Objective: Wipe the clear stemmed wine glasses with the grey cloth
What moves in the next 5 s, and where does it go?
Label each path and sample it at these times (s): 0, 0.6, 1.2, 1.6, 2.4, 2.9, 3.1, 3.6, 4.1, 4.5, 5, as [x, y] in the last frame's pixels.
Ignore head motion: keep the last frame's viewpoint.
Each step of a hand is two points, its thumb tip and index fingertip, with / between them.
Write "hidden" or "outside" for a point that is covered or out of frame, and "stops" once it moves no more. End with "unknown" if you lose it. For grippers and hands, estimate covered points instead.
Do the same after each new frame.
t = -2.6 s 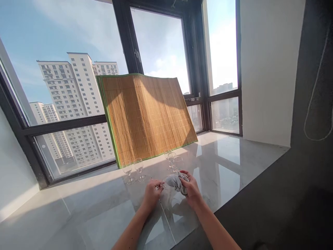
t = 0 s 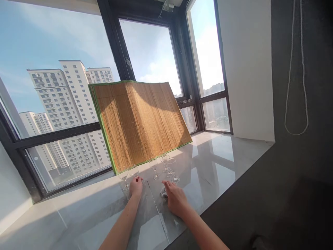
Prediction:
grey cloth: [164, 194] [167, 186] [174, 183] [172, 183] [170, 187] [177, 181] [175, 182] stops
clear stemmed wine glass: [135, 174] [150, 179] [160, 185] [162, 184] [161, 185] [153, 177] [157, 177] [157, 178] [156, 175] [155, 172] [155, 172]
left hand: [139, 178]/[142, 181] [156, 181]/[157, 176] [151, 184]/[158, 180] [150, 183]/[155, 180] [152, 184]/[159, 176] [157, 181]/[160, 186] [161, 183]/[162, 187] [160, 187]/[161, 184] [161, 190]/[162, 189] [136, 182]/[137, 179] [131, 181]/[131, 181]
right hand: [172, 197]/[163, 185] [171, 190]/[167, 178] [174, 183]/[175, 174] [172, 184]/[175, 174] [170, 185]/[178, 170] [176, 178]/[185, 170] [175, 179]/[182, 171] stops

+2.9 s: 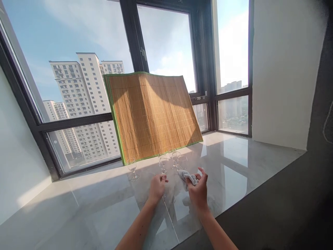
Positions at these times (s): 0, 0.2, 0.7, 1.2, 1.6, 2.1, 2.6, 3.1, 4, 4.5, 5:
grey cloth: [188, 178] [186, 179] [185, 180] [185, 179] [185, 180] [185, 180] [185, 181] [184, 182] [180, 183] [187, 178] [176, 190]
clear stemmed wine glass: [133, 171] [133, 171] [133, 171] [133, 171] [133, 171] [135, 170] [173, 177] [174, 180] [175, 181] [160, 169] [162, 170]
left hand: [166, 175]/[169, 181] [169, 178]/[170, 182] [168, 182]/[169, 179] [169, 185]/[171, 184] [144, 174]/[145, 171] [139, 172]/[139, 172] [174, 179]/[174, 180] [162, 178]/[168, 177] [164, 183]/[172, 182] [165, 180]/[166, 180] [169, 173]/[170, 179]
right hand: [187, 175]/[198, 168] [186, 176]/[194, 169] [186, 177]/[193, 169] [186, 178]/[193, 169] [186, 178]/[193, 169] [185, 179]/[192, 169] [183, 179]/[190, 169] [183, 177]/[190, 169] [180, 180]/[186, 172] [185, 176]/[191, 172] [177, 187]/[179, 177]

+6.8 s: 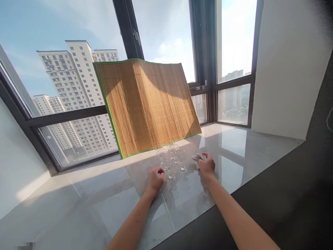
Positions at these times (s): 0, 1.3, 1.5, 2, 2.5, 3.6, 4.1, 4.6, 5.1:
grey cloth: [198, 159] [198, 158] [199, 158] [198, 158] [198, 159] [198, 159] [198, 159] [197, 160] [187, 165]
clear stemmed wine glass: [164, 160] [164, 160] [164, 160] [164, 160] [164, 161] [134, 171] [131, 171] [128, 172] [129, 175]
clear stemmed wine glass: [168, 167] [170, 167] [156, 166] [130, 165] stops
left hand: [162, 174]/[165, 174] [170, 179]/[170, 178] [158, 177]/[158, 178] [134, 173]/[132, 172] [171, 179]/[169, 171] [149, 181]/[143, 187] unknown
right hand: [199, 156]/[202, 154] [199, 156]/[201, 154] [199, 156]/[201, 155] [199, 156]/[201, 155] [198, 156]/[200, 155] [198, 156]/[200, 156] [198, 156]/[200, 156] [197, 157]/[199, 157] [187, 163]/[188, 161]

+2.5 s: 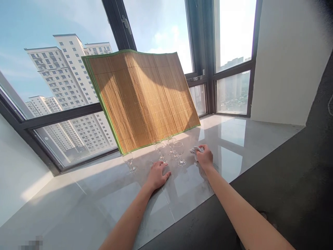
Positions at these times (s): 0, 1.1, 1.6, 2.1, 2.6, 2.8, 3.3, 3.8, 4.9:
grey cloth: [196, 151] [197, 151] [196, 151] [195, 152] [186, 158] [183, 160] [183, 158] [186, 157] [186, 156]
clear stemmed wine glass: [162, 156] [133, 167] [130, 167] [126, 168] [127, 171] stops
clear stemmed wine glass: [180, 153] [180, 153] [180, 153] [180, 153] [178, 156] [176, 158] [164, 162] [134, 177] [129, 180]
left hand: [170, 172]/[169, 165] [149, 175]/[143, 181] unknown
right hand: [197, 149]/[199, 148] [197, 149]/[199, 148] [196, 149]/[198, 148] [196, 149]/[198, 149] [185, 156]/[186, 154] [182, 160]/[183, 157] [184, 157]/[186, 155] [185, 155]/[187, 153] [187, 153]/[189, 151]

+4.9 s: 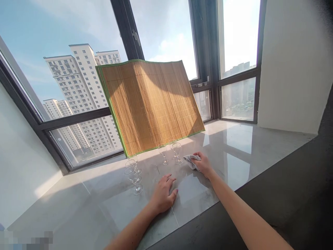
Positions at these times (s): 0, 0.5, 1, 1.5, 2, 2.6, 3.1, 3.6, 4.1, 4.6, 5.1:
clear stemmed wine glass: [163, 156] [163, 156] [163, 156] [165, 155] [158, 164] [149, 166] stops
clear stemmed wine glass: [177, 154] [178, 154] [148, 160] stops
clear stemmed wine glass: [174, 149] [174, 149] [174, 149] [174, 149] [174, 149] [174, 149] [173, 154] [152, 173] [149, 181] [150, 178] [151, 178]
left hand: [177, 191]/[177, 180] [189, 174]/[186, 165] [160, 171]/[155, 166] [174, 169]/[172, 160] [171, 179]/[165, 171] [183, 171]/[177, 162] [185, 167]/[178, 161] [167, 189]/[157, 178] [165, 198]/[163, 195] [164, 192]/[162, 193] [163, 194]/[163, 194]
right hand: [192, 158]/[194, 157] [195, 157]/[196, 155] [194, 157]/[196, 156] [194, 157]/[196, 156] [194, 157]/[195, 156] [194, 157]/[195, 156] [194, 157]/[196, 156] [194, 158]/[195, 156] [193, 158]/[194, 155] [191, 167]/[187, 156] [195, 167]/[187, 157]

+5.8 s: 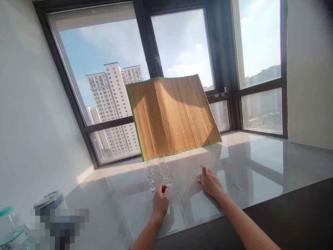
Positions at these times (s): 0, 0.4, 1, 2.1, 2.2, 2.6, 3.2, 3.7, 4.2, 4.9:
grey cloth: [200, 177] [198, 177] [198, 177] [178, 168] [181, 168] [192, 168] [189, 170] [194, 171] [199, 167] [190, 179]
clear stemmed wine glass: [163, 181] [160, 178] [165, 174] hidden hidden [180, 167] [186, 173] [188, 173] [188, 172] [178, 168]
left hand: [166, 188]/[168, 188] [164, 184]/[163, 181] [168, 179]/[170, 180] unknown
right hand: [205, 175]/[201, 167] [200, 178]/[197, 167] [204, 177]/[198, 165] [185, 174]/[179, 156] [187, 172]/[182, 154] [195, 171]/[193, 157] [193, 172]/[191, 160] [195, 172]/[195, 163] [198, 165]/[202, 160] [191, 178]/[192, 168]

